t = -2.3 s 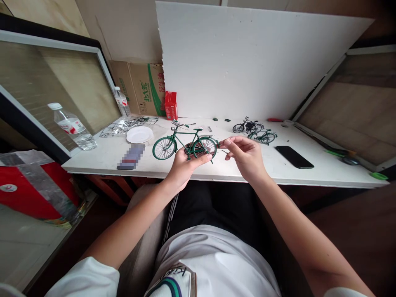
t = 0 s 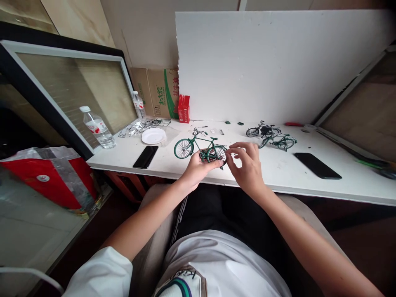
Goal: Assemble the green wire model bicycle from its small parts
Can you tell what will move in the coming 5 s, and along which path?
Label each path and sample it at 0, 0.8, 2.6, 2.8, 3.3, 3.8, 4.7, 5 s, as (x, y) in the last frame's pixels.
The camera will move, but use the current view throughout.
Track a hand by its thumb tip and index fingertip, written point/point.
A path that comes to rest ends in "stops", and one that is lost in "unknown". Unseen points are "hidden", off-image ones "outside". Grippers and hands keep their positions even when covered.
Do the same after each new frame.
right hand: (228, 155)/(225, 152) (228, 156)/(224, 156) (230, 156)/(231, 157) (231, 158)/(231, 160) (230, 159)/(229, 160) (231, 158)/(231, 160) stops

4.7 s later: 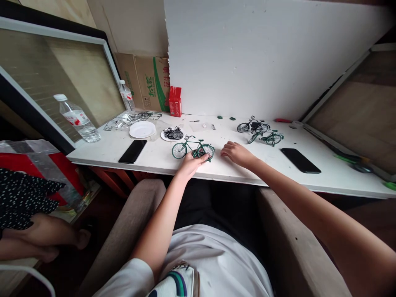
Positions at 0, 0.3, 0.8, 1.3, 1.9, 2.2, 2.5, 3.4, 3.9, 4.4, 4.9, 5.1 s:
green model bicycle: (193, 148) (193, 148) (192, 150) (193, 150) (194, 149) (194, 149) (194, 149) (194, 149) (196, 149) (194, 148) (185, 146) (184, 146)
left hand: (210, 155)/(206, 152) (210, 155)/(205, 152) (210, 155)/(205, 152) (210, 156)/(207, 151) (212, 157)/(207, 151) (212, 157)/(208, 151) (212, 157)/(209, 151) (212, 156)/(208, 150) (211, 155)/(207, 150) (212, 154)/(207, 150) (204, 150)/(200, 147) (203, 150)/(199, 147)
right hand: (223, 154)/(222, 157) (222, 153)/(223, 156) (222, 153)/(221, 155) (214, 156)/(213, 156) (212, 157)/(210, 158) (212, 157)/(210, 158) (213, 157)/(211, 158) (212, 157)/(209, 158) (211, 156)/(209, 157) (209, 153)/(210, 155) (201, 150)/(201, 152) (201, 150)/(200, 151)

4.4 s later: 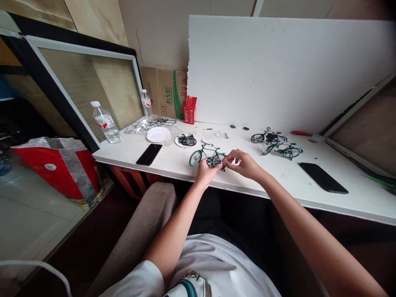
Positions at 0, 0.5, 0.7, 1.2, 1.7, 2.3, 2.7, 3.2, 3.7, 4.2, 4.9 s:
green model bicycle: (208, 156) (199, 153) (199, 153) (197, 150) (196, 151) (197, 153) (199, 153) (201, 154) stops
left hand: (226, 164)/(221, 159) (218, 159)/(214, 156) (217, 159)/(212, 155) (216, 155)/(211, 153) (215, 156)/(211, 153) (213, 158)/(210, 156) (215, 159)/(212, 157) (217, 160)/(213, 157) stops
right hand: (223, 162)/(223, 164) (215, 159)/(215, 161) (215, 159)/(214, 160) (213, 155)/(213, 157) (213, 157)/(212, 158) (214, 159)/(210, 161) (213, 159)/(213, 161) (223, 151)/(223, 155) (225, 155)/(224, 157) (224, 158)/(224, 159) (222, 160)/(222, 161)

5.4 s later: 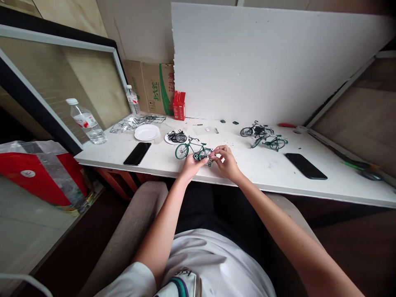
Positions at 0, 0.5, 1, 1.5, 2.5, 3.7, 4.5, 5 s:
left hand: (210, 158)/(209, 154) (211, 159)/(209, 153) (210, 159)/(209, 153) (212, 160)/(209, 155) (214, 163)/(211, 158) stops
right hand: (212, 155)/(210, 156) (211, 156)/(209, 156) (209, 158)/(209, 157) (210, 161)/(211, 158) (212, 163)/(213, 163) stops

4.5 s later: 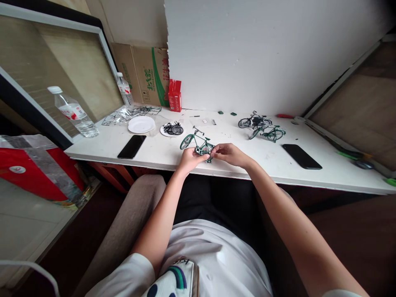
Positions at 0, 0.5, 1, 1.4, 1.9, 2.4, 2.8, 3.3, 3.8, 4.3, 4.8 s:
small thin screwdriver: hidden hidden hidden hidden hidden hidden hidden (228, 150) (223, 137) (218, 143) (216, 143)
right hand: (212, 156)/(212, 156) (211, 155)/(212, 155) (211, 154)/(210, 154) (210, 153)/(210, 154) (210, 153)/(209, 154) (210, 152)/(209, 153) (219, 142)/(218, 146) (230, 154)/(232, 154) (227, 134)/(229, 136) (220, 140)/(215, 135) (216, 144)/(210, 139)

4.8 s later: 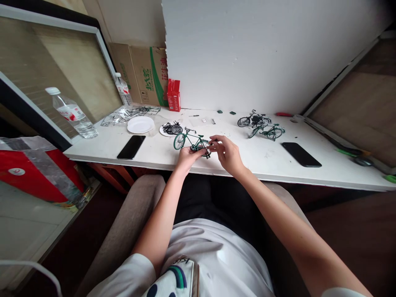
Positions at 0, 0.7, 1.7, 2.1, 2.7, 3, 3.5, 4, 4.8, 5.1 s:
right hand: (215, 144)/(210, 139) (215, 145)/(208, 140) (213, 144)/(218, 148) (211, 146)/(218, 153) (213, 148)/(216, 148) (216, 149)/(215, 149) (212, 149)/(213, 150) (211, 147)/(218, 156) (214, 147)/(214, 148) (214, 147)/(214, 149)

